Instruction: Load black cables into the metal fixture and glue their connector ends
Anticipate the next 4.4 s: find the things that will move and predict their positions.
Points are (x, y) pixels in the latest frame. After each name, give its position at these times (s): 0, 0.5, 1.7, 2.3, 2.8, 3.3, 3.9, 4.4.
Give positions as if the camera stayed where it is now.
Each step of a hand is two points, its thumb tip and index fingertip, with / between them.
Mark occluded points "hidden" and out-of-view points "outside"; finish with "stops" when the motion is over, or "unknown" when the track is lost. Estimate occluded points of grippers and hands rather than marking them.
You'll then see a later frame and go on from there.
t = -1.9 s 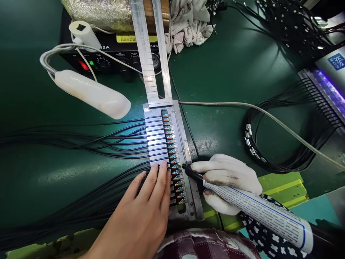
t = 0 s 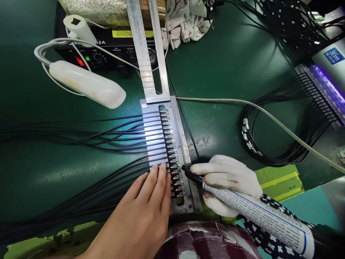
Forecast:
black glue syringe with white label: (251, 209) (249, 206) (252, 216) (255, 218) (255, 218) (252, 212) (258, 230) (255, 226)
left hand: (170, 210)/(172, 178) (171, 210)/(172, 178) (170, 213)/(173, 183) (170, 213)/(174, 182) (171, 213)/(174, 182) (170, 213)/(174, 182) (172, 223)/(176, 190) (176, 220)/(177, 189)
right hand: (203, 191)/(202, 190) (204, 189)/(202, 188) (206, 195)/(204, 196) (207, 197)/(205, 198) (207, 197)/(206, 198) (204, 193)/(204, 193) (208, 204)/(206, 205) (208, 203)/(206, 203)

